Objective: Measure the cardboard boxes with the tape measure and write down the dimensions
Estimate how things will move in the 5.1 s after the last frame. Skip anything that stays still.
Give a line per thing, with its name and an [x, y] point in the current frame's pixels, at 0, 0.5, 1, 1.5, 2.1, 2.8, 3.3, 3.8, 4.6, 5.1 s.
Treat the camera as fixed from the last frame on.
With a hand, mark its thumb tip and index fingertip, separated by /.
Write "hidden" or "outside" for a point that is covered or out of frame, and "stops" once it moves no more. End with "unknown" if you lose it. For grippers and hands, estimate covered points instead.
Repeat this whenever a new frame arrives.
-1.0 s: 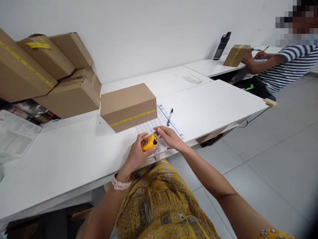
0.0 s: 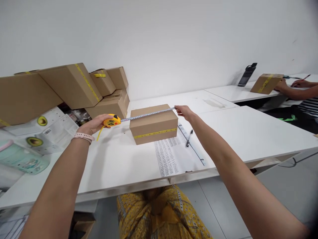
yellow tape measure: [112, 121] [119, 119] [120, 120] [124, 131] [167, 156] [146, 158] [147, 175] [159, 183] [111, 141] [119, 131]
cardboard box with yellow tape stripe: [154, 123] [154, 123] [154, 123] [154, 123] [154, 123] [154, 123] [154, 123] [154, 123] [138, 128] [150, 122]
left hand: [116, 118]/[117, 118] [123, 115]/[124, 117] [122, 115]/[125, 117] [129, 127]/[133, 129] [162, 140]/[168, 147] [150, 158]/[151, 147] [153, 182]/[152, 165] [169, 205]/[167, 179] [111, 138]/[111, 136] [122, 129]/[120, 126]
right hand: [173, 107]/[176, 109] [167, 110]/[172, 111] [167, 110]/[170, 114] [167, 98]/[168, 102] [150, 107]/[154, 107] [163, 93]/[163, 97] [165, 121]/[165, 129] [161, 129]/[160, 134] [154, 138]/[160, 121] [159, 105]/[162, 102]

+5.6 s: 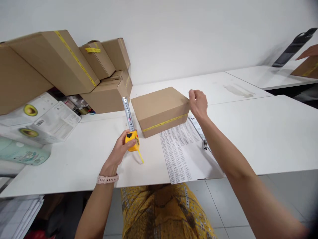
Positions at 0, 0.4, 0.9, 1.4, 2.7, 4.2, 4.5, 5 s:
yellow tape measure: [132, 141] [122, 126] [143, 156] [183, 156] [176, 165] [140, 141] [141, 149] [179, 185]
cardboard box with yellow tape stripe: [160, 110] [163, 107] [167, 111] [165, 116] [166, 116] [168, 115] stops
left hand: [138, 139]/[135, 133] [125, 124]/[124, 118] [149, 160]/[146, 138] [194, 151]/[186, 146] [188, 167]/[181, 153] [146, 140]/[141, 132] [151, 151]/[143, 138] [176, 203]/[177, 172]
right hand: [187, 91]/[184, 97] [185, 83]/[184, 84] [187, 88]/[181, 91] [188, 93]/[180, 94] [180, 99]/[168, 94] [195, 113]/[201, 105] [210, 111]/[209, 107] [224, 135]/[217, 128]

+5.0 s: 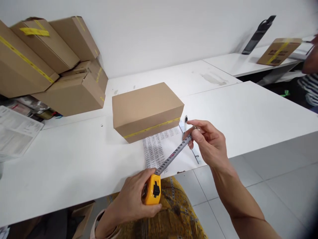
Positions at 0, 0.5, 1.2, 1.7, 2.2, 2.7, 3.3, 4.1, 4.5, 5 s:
yellow tape measure: [153, 190] [153, 175] [132, 103] [129, 102] stops
black and clear pen: [186, 124] [186, 124] [199, 123] [218, 115] [214, 116] [212, 116] [200, 116] [203, 124] [181, 135] [175, 131]
left hand: [156, 204]/[157, 170] [156, 182]/[149, 149] [136, 107]/[134, 93] [173, 184]/[175, 154] [174, 179]/[176, 152] [174, 180]/[176, 152] [176, 179]/[176, 152] stops
right hand: [193, 130]/[187, 123] [177, 152]/[173, 145] [197, 118]/[193, 115] [219, 104]/[209, 108] [205, 107]/[204, 111] [207, 105]/[207, 113] [197, 116]/[200, 118] [195, 132]/[197, 132] [164, 135]/[169, 136] [164, 136]/[169, 138]

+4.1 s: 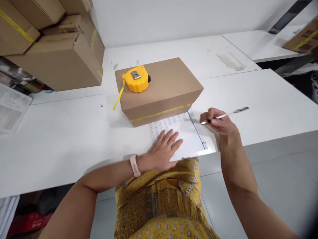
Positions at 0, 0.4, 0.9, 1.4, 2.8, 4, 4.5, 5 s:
black and clear pen: [225, 116] [196, 124] [191, 121] stops
right hand: [209, 123]/[209, 122] [173, 123]/[177, 124] [171, 124]/[176, 126] [172, 125]/[177, 127] stops

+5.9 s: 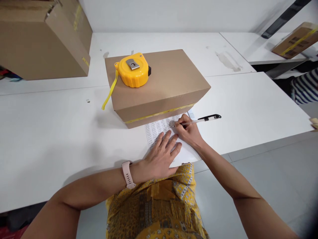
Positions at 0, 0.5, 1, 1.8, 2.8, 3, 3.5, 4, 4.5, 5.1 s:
yellow tape measure: [134, 70] [134, 70] [134, 70] [134, 70] [140, 64] [181, 98] [110, 79] [73, 90] [80, 90] [82, 89]
black and clear pen: [198, 120] [198, 120] [198, 120] [199, 125] [186, 127] stops
left hand: [180, 167]/[179, 144] [180, 167]/[179, 143] [180, 167]/[179, 144] [178, 167]/[180, 144] [159, 78]/[150, 55] [209, 107]/[192, 77] [127, 70]/[122, 66] [78, 77]/[89, 83] [81, 75]/[95, 82] [83, 74]/[96, 79]
right hand: [175, 124]/[180, 127] [176, 124]/[180, 126] [176, 124]/[180, 127] [205, 118]/[198, 113] [216, 118]/[209, 111] [230, 102]/[215, 96] [219, 48]/[228, 55] [188, 68]/[192, 69] [185, 69]/[187, 77] [187, 67]/[194, 76]

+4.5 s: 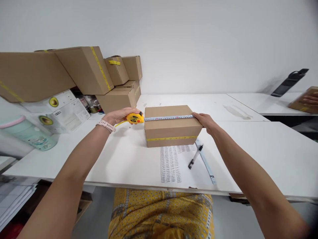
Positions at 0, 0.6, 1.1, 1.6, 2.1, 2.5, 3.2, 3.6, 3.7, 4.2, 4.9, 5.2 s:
yellow tape measure: [135, 118] [136, 118] [177, 161] [190, 150] [191, 151] [190, 154] [131, 154] [133, 151] [137, 147] [145, 163] [151, 177] [141, 148]
left hand: [141, 113]/[143, 116] [143, 112]/[144, 114] [178, 151]/[183, 155] [193, 136]/[193, 143] [199, 140]/[194, 145] [199, 145]/[191, 145] [138, 159]/[127, 141] [134, 145]/[134, 143] [137, 142]/[138, 141] [146, 156]/[150, 151] [156, 181]/[156, 162] [145, 148]/[142, 140]
right hand: [191, 114]/[193, 118] [192, 113]/[198, 118] [174, 99]/[175, 105] [173, 104]/[175, 107] [173, 104]/[177, 106] [173, 105]/[178, 106] [208, 121]/[206, 123] [201, 126]/[197, 128] [202, 128]/[196, 130] [174, 181]/[167, 171] [192, 144]/[191, 148] [200, 129]/[203, 123]

